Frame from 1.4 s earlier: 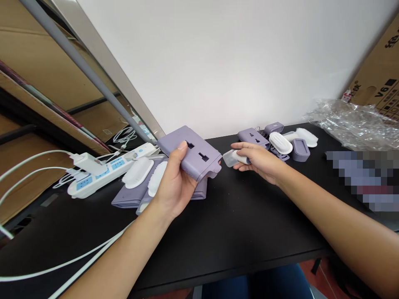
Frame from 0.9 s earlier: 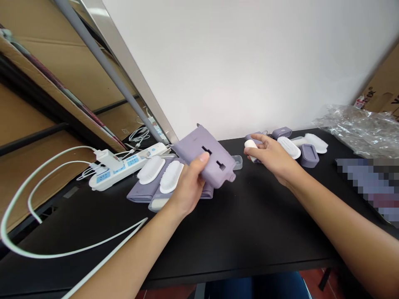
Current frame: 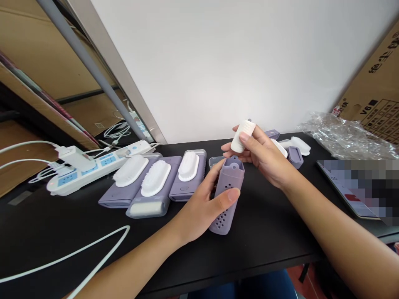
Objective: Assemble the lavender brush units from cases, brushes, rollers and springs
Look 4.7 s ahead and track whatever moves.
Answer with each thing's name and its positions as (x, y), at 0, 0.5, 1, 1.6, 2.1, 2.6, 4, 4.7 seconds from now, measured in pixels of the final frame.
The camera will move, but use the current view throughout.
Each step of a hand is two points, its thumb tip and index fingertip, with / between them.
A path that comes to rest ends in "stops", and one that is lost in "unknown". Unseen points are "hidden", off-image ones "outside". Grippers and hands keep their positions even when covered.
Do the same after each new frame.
lavender perforated case: (227, 195) (222, 186) (220, 171) (209, 160) (206, 157) stops
white lint roller: (243, 137) (245, 130) (243, 138) (238, 144) (233, 150) (230, 154) (225, 153) (225, 153)
left hand: (237, 185)/(235, 158) (233, 178)/(226, 152) (235, 187)/(212, 143) (208, 168)/(220, 144) (205, 166)/(213, 140) (205, 166)/(214, 142) stops
right hand: (239, 129)/(233, 130) (237, 133)/(234, 120) (242, 137)/(230, 129) (233, 146)/(237, 134) (233, 139)/(234, 143) (227, 145)/(231, 144) (221, 157)/(216, 147) (221, 158)/(212, 142)

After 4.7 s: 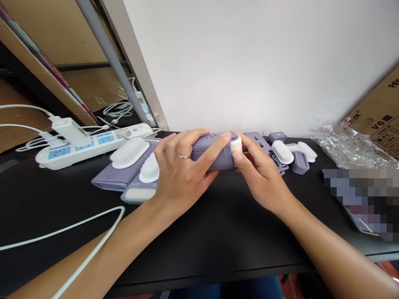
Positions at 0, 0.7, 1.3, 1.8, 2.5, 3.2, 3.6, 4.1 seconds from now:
lavender perforated case: (213, 153) (201, 141) (201, 141) (202, 141) (212, 148) (214, 153) (199, 156) (176, 143)
white lint roller: (236, 148) (223, 135) (224, 135) (225, 136) (234, 145) (235, 146) (202, 114) hidden
clear plastic roller cap: hidden (223, 160) (219, 169) (220, 172) (242, 143) (233, 143) (202, 115) hidden
left hand: (214, 160)/(226, 136) (211, 152)/(212, 113) (209, 151)/(209, 113) (207, 152)/(210, 116) (213, 157)/(217, 126) (217, 160)/(221, 131) (215, 150)/(196, 111) (164, 118)/(189, 128)
right hand: (233, 152)/(224, 134) (229, 156)/(234, 149) (224, 162)/(235, 167) (221, 177)/(222, 169) (237, 150)/(253, 147) (232, 156)/(246, 156) (289, 118)/(269, 133) (278, 144)/(278, 141)

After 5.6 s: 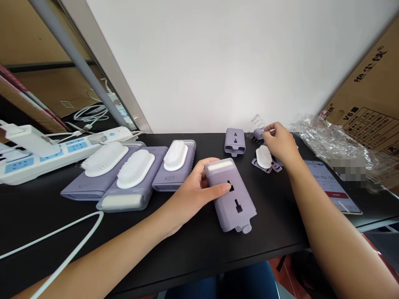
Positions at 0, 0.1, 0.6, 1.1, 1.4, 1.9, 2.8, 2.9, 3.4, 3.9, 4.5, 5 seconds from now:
lavender perforated case: (231, 198) (230, 195) (230, 194) (231, 194) (231, 195) (228, 199) (224, 194) (224, 185) (222, 172) (206, 160) (204, 161) (201, 159)
white lint roller: (220, 167) (218, 165) (217, 165) (218, 166) (219, 166) (223, 164) (218, 154) (212, 150) (201, 142) (187, 131) (187, 132) (185, 130)
clear plastic roller cap: (220, 168) (218, 166) (217, 166) (218, 167) (219, 167) (223, 165) (219, 155) (213, 151) (202, 143) (188, 134) (187, 135) (184, 133)
white oval brush: (264, 156) (264, 156) (264, 156) (263, 157) (259, 155) (255, 154) (256, 132) (250, 136) (233, 143) (222, 150) (220, 151) (218, 152)
long metal coil spring: (257, 123) (258, 128) (275, 129) hidden hidden hidden (262, 144) (261, 140) (245, 121) (231, 137) (228, 141) (223, 146)
left hand: (232, 181)/(221, 163) (231, 179)/(219, 163) (228, 177)/(216, 161) (230, 177)/(218, 162) (230, 177)/(215, 157) (226, 170)/(210, 149) (213, 158)/(218, 166) (208, 155)/(214, 159) (201, 146)/(213, 149) (195, 146)/(204, 148) (197, 147)/(206, 143) (193, 145)/(201, 143)
right hand: (266, 135)/(264, 133) (268, 138)/(267, 134) (275, 139)/(276, 133) (257, 151)/(262, 147) (258, 155)/(259, 146) (255, 159)/(257, 151) (256, 129)/(247, 131) (252, 127)/(245, 133) (227, 133)/(227, 134) (217, 152)/(219, 137) (215, 154)/(217, 137) (214, 158)/(216, 141)

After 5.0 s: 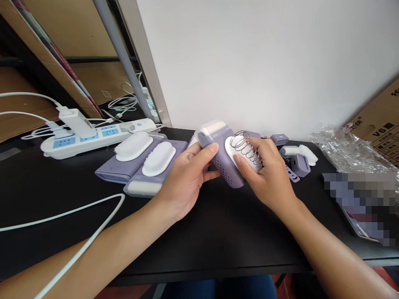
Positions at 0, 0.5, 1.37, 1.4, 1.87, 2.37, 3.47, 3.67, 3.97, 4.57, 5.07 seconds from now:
lavender perforated case: (224, 158) (225, 159) (239, 178) (240, 178) (241, 180) (240, 204) (243, 179) (238, 174) (228, 166) (228, 173) (228, 173)
white lint roller: (213, 128) (216, 129) (233, 147) (233, 148) (229, 151) (244, 169) (248, 157) hidden hidden hidden hidden
clear plastic roller cap: (213, 130) (215, 132) (233, 149) (233, 149) (229, 153) (244, 169) (249, 157) (240, 153) (229, 148) stops
white oval brush: (243, 154) (241, 157) (248, 171) (248, 171) (248, 173) (248, 196) (243, 172) (237, 167) (227, 159) (229, 166) (229, 166)
long metal coil spring: (247, 148) (244, 157) (254, 187) (255, 187) (263, 152) (313, 123) (281, 157) (271, 163) (268, 158) (263, 165) (244, 153)
lavender slotted plate: (277, 172) (277, 172) (277, 172) (277, 172) (277, 172) (277, 172) (276, 171) (275, 172) (264, 165) (247, 180) (227, 150)
left hand: (220, 143)/(226, 142) (226, 145)/(229, 142) (242, 165)/(241, 167) (242, 166)/(240, 168) (238, 160)/(239, 169) (239, 170)/(229, 165) (243, 195)/(250, 180) (239, 187)/(243, 172) (233, 180)/(234, 164) (241, 185)/(248, 168) (225, 158)/(224, 143)
right hand: (237, 158)/(240, 142) (237, 160)/(240, 141) (252, 166)/(246, 160) (252, 167)/(246, 160) (254, 150)/(250, 151) (315, 122)/(315, 120) (273, 164)/(279, 165) (273, 175)/(279, 174) (262, 165)/(267, 167) (246, 183)/(246, 181) (244, 157)/(243, 156)

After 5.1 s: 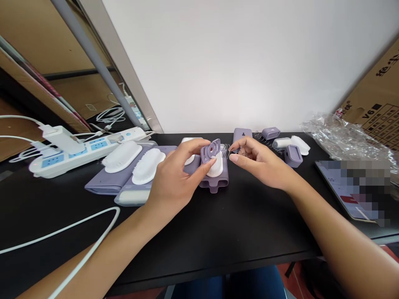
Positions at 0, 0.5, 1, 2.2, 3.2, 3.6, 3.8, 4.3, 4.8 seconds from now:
long metal coil spring: (230, 151) (224, 157) (224, 160) (225, 160) (250, 200) (246, 217) (242, 219) (244, 230) (234, 234)
lavender slotted plate: (211, 150) (215, 155) (216, 157) (219, 157) (220, 160) (212, 164) (212, 163) (215, 170) (214, 172)
left hand: (211, 158)/(209, 143) (215, 163)/(217, 149) (213, 162)/(219, 151) (215, 165)/(223, 152) (215, 164)/(219, 156) (214, 163)/(217, 160) (216, 161)/(220, 157) (218, 168)/(225, 154) (216, 170)/(231, 159)
right hand: (229, 155)/(231, 154) (226, 155)/(232, 170) (221, 171)/(231, 181) (222, 162)/(240, 180) (216, 173)/(234, 190) (225, 156)/(235, 192) (229, 148)/(239, 170) (224, 165)/(225, 175) (225, 169)/(228, 177)

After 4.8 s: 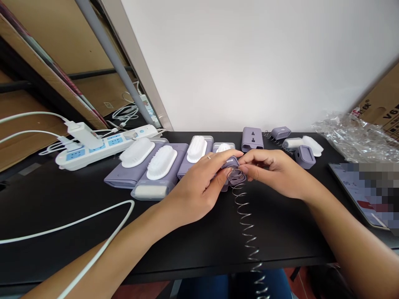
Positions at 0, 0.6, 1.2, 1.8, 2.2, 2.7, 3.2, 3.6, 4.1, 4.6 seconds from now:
long metal coil spring: (248, 233) (257, 223) (245, 148) (250, 150) (253, 151) (246, 143) (245, 138) (245, 143) (244, 142) (250, 155)
lavender slotted plate: (233, 169) (234, 163) (229, 171) (216, 175) (218, 180) (214, 175) (216, 169) (215, 174) (213, 171) (219, 180)
lavender cup-shaped holder: (305, 157) (305, 157) (305, 157) (300, 153) (284, 134) (250, 273) (236, 297) outside (283, 135) (271, 135)
left hand: (229, 168)/(244, 157) (232, 161)/(235, 140) (232, 169)/(237, 160) (229, 170)/(228, 173) (235, 174)/(231, 182) (231, 166)/(227, 174) (227, 162)/(224, 172) (228, 164)/(225, 174) (227, 163)/(224, 173) (234, 173)/(230, 182)
right hand: (238, 167)/(241, 176) (240, 161)/(243, 169) (231, 170)/(236, 177) (299, 153)/(302, 147) (287, 125)/(278, 123) (257, 139)/(257, 140) outside outside (282, 120)/(285, 130) (276, 127)/(277, 131)

